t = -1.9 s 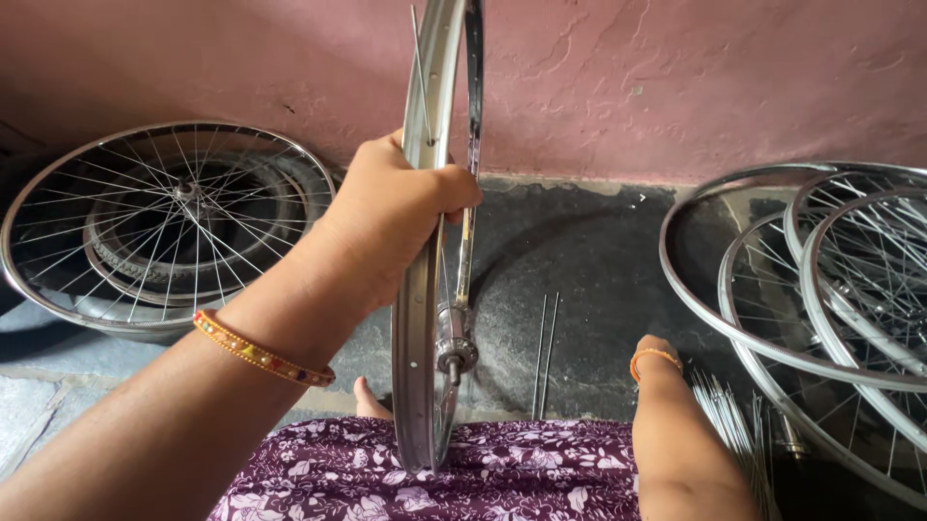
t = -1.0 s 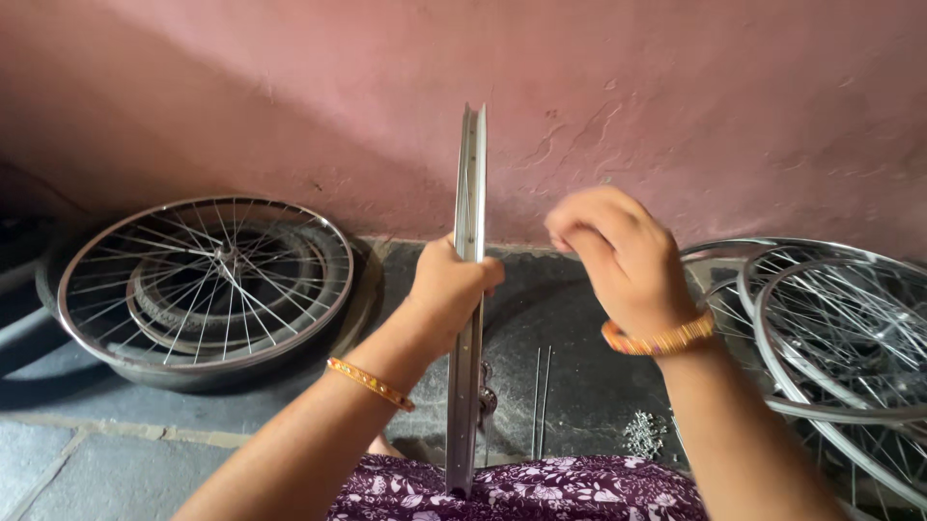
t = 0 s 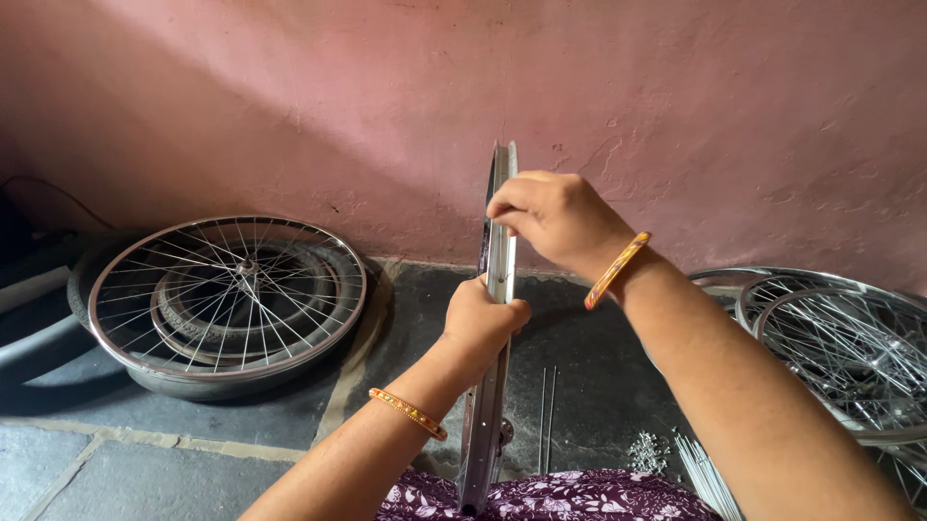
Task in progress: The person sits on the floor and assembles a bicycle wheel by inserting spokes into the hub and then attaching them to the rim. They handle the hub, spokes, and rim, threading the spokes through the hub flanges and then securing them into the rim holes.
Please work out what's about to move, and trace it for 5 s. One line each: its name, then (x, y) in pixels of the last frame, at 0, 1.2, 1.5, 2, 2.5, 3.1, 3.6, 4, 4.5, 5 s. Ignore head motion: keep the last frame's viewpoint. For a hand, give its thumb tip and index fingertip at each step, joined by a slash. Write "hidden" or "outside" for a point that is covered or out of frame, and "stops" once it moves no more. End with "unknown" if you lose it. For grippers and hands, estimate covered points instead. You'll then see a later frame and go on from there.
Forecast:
silver bicycle rim: (491, 326) (489, 322) (488, 321) (476, 307) (462, 323) (464, 319) (463, 318) (462, 305) (463, 292) (463, 288)
chrome wheel hub with spokes: (504, 433) (501, 435) (499, 436) (493, 432) (476, 393) (449, 383) (455, 371) (481, 385) (490, 354) (465, 358)
small silver spoke nipple: hidden hidden hidden (476, 213) (436, 189) (452, 159) (448, 164) (449, 157) (445, 146) hidden
left hand: (522, 309)/(512, 309) (516, 315)/(507, 314) (515, 317)/(506, 317) (502, 304)/(495, 303) (480, 276)/(475, 275) (487, 243)/(479, 246) (480, 248)/(474, 251) (482, 210)/(480, 217) (482, 192)/(475, 197) (481, 202)/(430, 156)
right hand: (498, 214)/(499, 209) (494, 222)/(512, 180) (487, 223)/(510, 182) (502, 370)/(510, 355) (498, 411)/(493, 405) (462, 402)/(479, 391) (472, 381)/(479, 374) (511, 381)/(512, 370) (523, 376)/(526, 374) (526, 404)/(508, 396)

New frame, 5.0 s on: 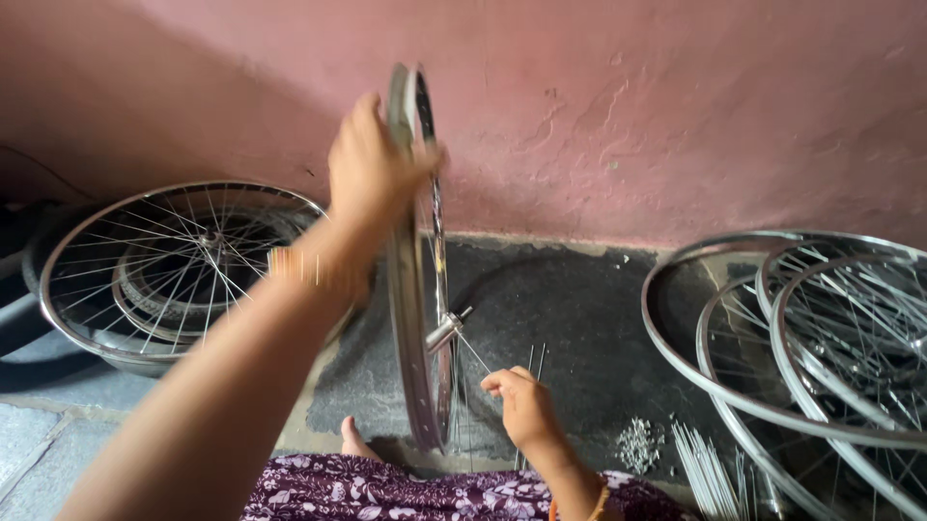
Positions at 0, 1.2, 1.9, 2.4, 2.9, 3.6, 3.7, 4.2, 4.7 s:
silver bicycle rim: (422, 260) (403, 315) (422, 309) (430, 313) (428, 315) (420, 314) (414, 315) (408, 293) (411, 283)
chrome wheel hub with spokes: (440, 334) (426, 326) (462, 341) (466, 333) (468, 340) (466, 343) (468, 345) (440, 349) (433, 332)
left hand: (440, 159)/(376, 104) (414, 404)/(386, 339) (433, 426)/(421, 398) (432, 431)/(418, 400) (427, 429)/(414, 391) (427, 426)/(411, 381) (423, 426)/(407, 370) (395, 390)/(393, 339) (393, 390)/(395, 346)
right hand: (506, 384)/(487, 375) (470, 403)/(458, 385) (464, 342)/(470, 341) (471, 348)/(468, 345) (468, 353)/(470, 352) (463, 351)/(468, 350) (457, 352)/(465, 355) (590, 361)/(595, 348) (624, 423)/(634, 425)

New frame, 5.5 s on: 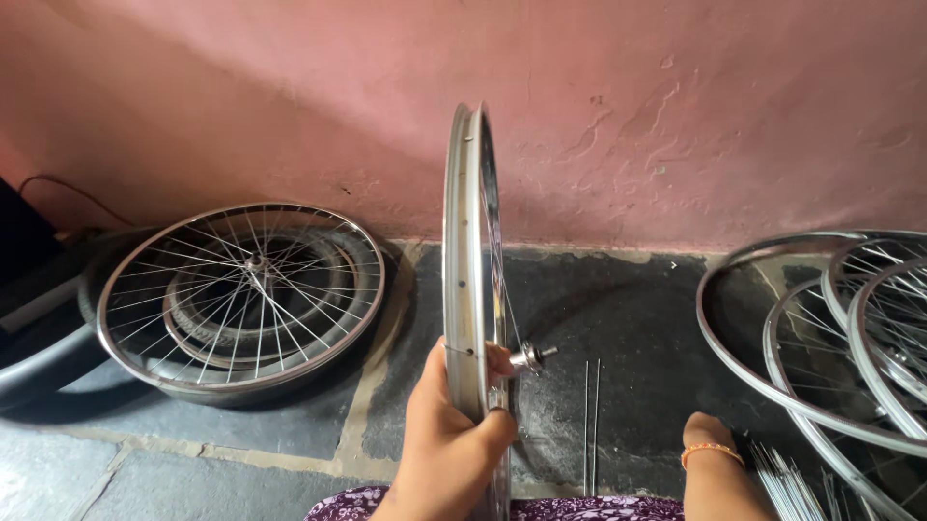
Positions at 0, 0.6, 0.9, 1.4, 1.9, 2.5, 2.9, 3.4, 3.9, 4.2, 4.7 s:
silver bicycle rim: (475, 311) (494, 315) (490, 338) (496, 341) (499, 339) (500, 338) (497, 336) (493, 340) (493, 345) (495, 337) (480, 327)
small silver spoke nipple: (468, 139) (508, 149) (497, 152) (506, 156) (506, 156) (507, 156) (504, 158) (501, 162) (502, 164) (506, 164) (471, 165)
small silver spoke nipple: hidden hidden (558, 342) (485, 371) (480, 382) (474, 396) (485, 388) (474, 400) (470, 404) (476, 410) hidden
left hand: (499, 416)/(497, 366) (504, 425)/(502, 387) (501, 418)/(496, 380) (513, 421)/(501, 375) (518, 420)/(501, 363) (519, 420)/(510, 372) (530, 417)/(515, 374) (531, 423)/(512, 380) (534, 432)/(507, 379) (520, 438)/(510, 388) (488, 438)/(481, 398)
right hand: (687, 419)/(697, 437) (649, 353)/(652, 352) (573, 353)/(575, 343) (499, 362)/(508, 339) (501, 401)/(491, 379) (484, 399)/(488, 357) (488, 402)/(518, 346) (477, 405)/(516, 350) (468, 424)/(524, 364) (477, 417)/(528, 369) (519, 381)/(539, 387)

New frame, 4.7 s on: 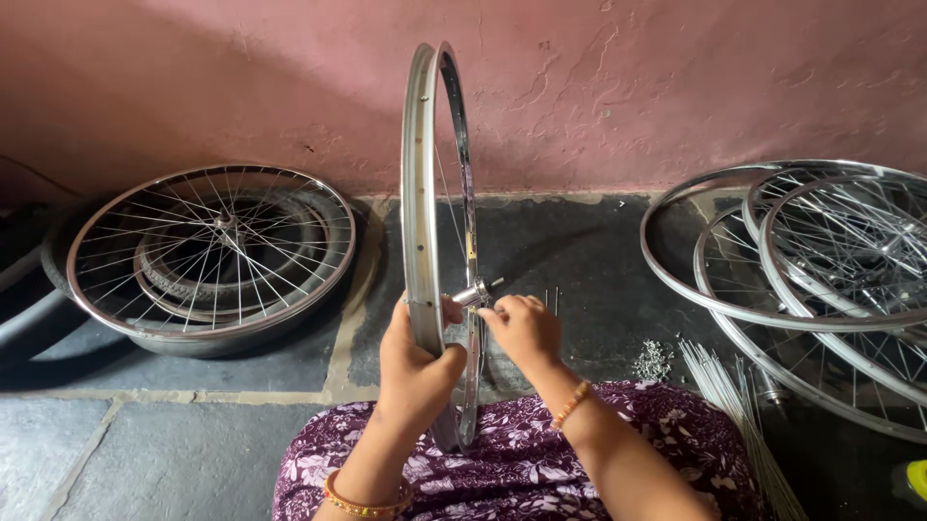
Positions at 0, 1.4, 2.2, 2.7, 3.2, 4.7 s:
silver bicycle rim: (442, 249) (465, 231) (467, 254) (474, 256) (474, 257) (456, 239)
chrome wheel hub with spokes: (468, 298) (491, 251) (477, 262) (495, 244) (504, 254) (474, 255)
small silver spoke nipple: (423, 98) hidden hidden (494, 36) (489, 40) hidden
small silver spoke nipple: hidden hidden (468, 92) (485, 102) (482, 104) hidden
left hand: (455, 343)/(447, 310) (463, 326)/(454, 317) (497, 316)/(462, 297) (500, 333)/(467, 325) (492, 333)/(461, 331) (454, 373)/(456, 346)
right hand: (484, 310)/(501, 313) (490, 307)/(498, 312) (491, 298)/(489, 305) (493, 266)/(486, 272) (506, 274)/(497, 281) (645, 373)/(644, 362)

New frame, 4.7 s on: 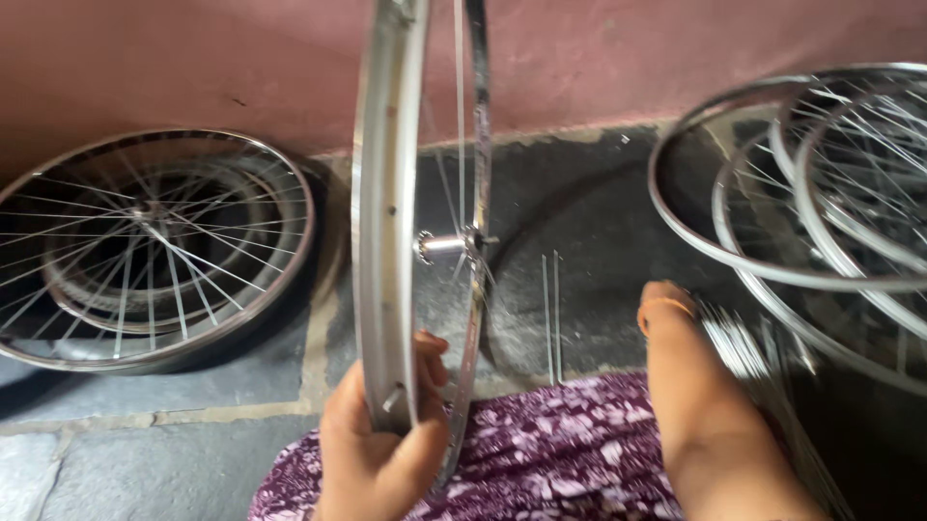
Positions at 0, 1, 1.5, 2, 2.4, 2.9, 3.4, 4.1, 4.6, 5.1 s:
silver bicycle rim: (420, 224) (430, 221) (424, 228) (429, 222) (450, 221) (444, 222) (441, 217) (439, 213) (439, 214) (439, 176)
chrome wheel hub with spokes: (446, 245) (450, 234) (442, 240) (452, 234) (476, 234) (468, 238) (463, 235) (460, 241) (463, 229) (454, 185)
small silver spoke nipple: hidden (394, 23) (374, 49) (391, 46) (438, 52) (425, 54) (414, 47) (411, 69) (413, 80) outside
small silver spoke nipple: hidden (551, 262) (527, 290) (492, 332) (450, 383) (438, 385) (433, 380) (427, 374) (429, 386) (436, 241)
left hand: (434, 402)/(433, 369) (459, 360)/(454, 323) (462, 340)/(451, 319) (476, 341)/(459, 321) (487, 354)/(474, 335) (479, 356)/(470, 335) (480, 350)/(468, 329) (457, 374)/(460, 344) (457, 383)/(458, 357) (440, 298)/(403, 259)
right hand: (651, 327)/(648, 314) (558, 264)/(563, 251) (437, 383)/(416, 377) (445, 392)/(424, 377) (432, 389)/(459, 356) (433, 395)/(453, 355) (437, 384)/(459, 360) (506, 270)/(521, 251) (477, 241)/(490, 255) (476, 282)/(484, 283)

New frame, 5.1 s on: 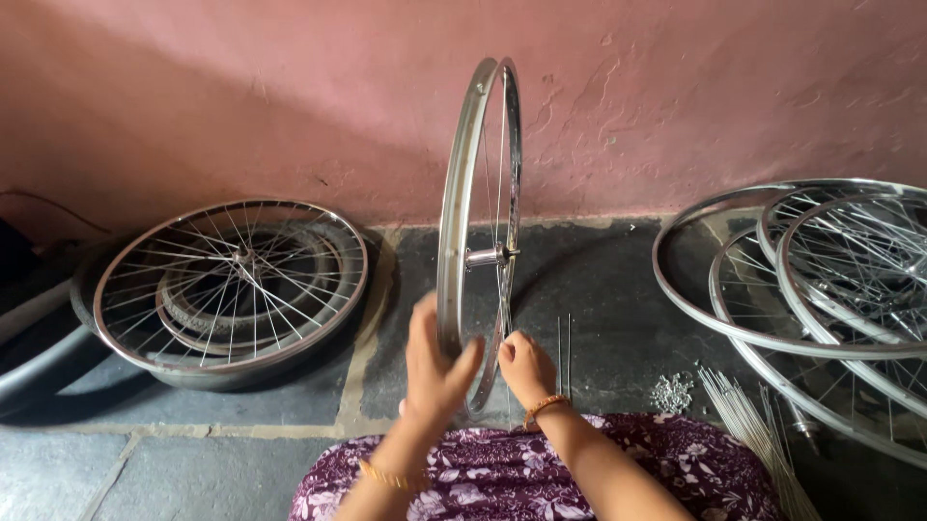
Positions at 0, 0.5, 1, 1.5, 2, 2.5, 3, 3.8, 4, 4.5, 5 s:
silver bicycle rim: (478, 243) (491, 265) (490, 288) (481, 286) (484, 286) (487, 283) (489, 280) (480, 278) (486, 277) (479, 274) (461, 275)
chrome wheel hub with spokes: (487, 258) (512, 270) (514, 287) (510, 281) (484, 281) (501, 282) (523, 283) (524, 288) (518, 284) (499, 289) (487, 279)
small silver spoke nipple: (473, 289) (488, 172) (501, 151) (488, 156) (484, 162) (487, 162) (494, 163) (485, 164) (493, 167) (471, 163) hidden
left hand: (471, 338)/(446, 303) (498, 346)/(481, 327) (515, 384)/(486, 359) (519, 397)/(484, 376) (526, 405)/(495, 364) (529, 403)/(502, 372) (516, 392)/(493, 383) (497, 390)/(470, 380) (501, 390)/(475, 371) (490, 429)/(494, 389) (471, 418)/(474, 395)
right hand: (500, 341)/(507, 343) (517, 352)/(515, 368) (521, 330)/(519, 340) (510, 322)/(507, 337) (504, 321)/(498, 332) (507, 322)/(498, 330) (509, 312)/(503, 321) (521, 327)/(521, 332) (515, 330)/(510, 337) (525, 350)/(521, 350) (680, 389)/(683, 389)

